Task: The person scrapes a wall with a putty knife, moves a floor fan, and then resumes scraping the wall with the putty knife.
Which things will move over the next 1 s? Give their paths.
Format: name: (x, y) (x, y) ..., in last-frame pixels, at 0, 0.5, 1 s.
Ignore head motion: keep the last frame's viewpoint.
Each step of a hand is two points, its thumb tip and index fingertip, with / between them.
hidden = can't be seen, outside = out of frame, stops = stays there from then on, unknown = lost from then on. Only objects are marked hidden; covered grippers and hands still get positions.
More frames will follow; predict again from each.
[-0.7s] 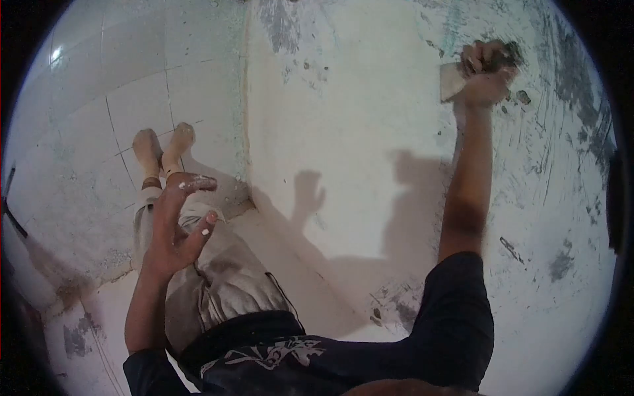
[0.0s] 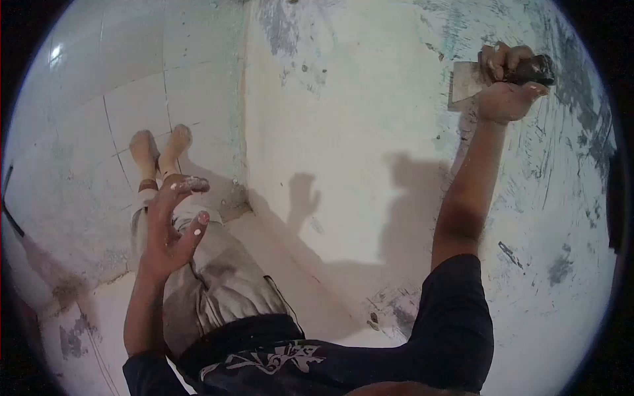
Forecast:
putty knife with dark handle: (495, 78) (469, 55) (480, 54)
left hand: (204, 209)/(201, 184) (191, 226)/(186, 198) (187, 229)/(179, 201)
right hand: (520, 71)/(499, 53) (519, 63)/(503, 48) (508, 42)/(483, 32)

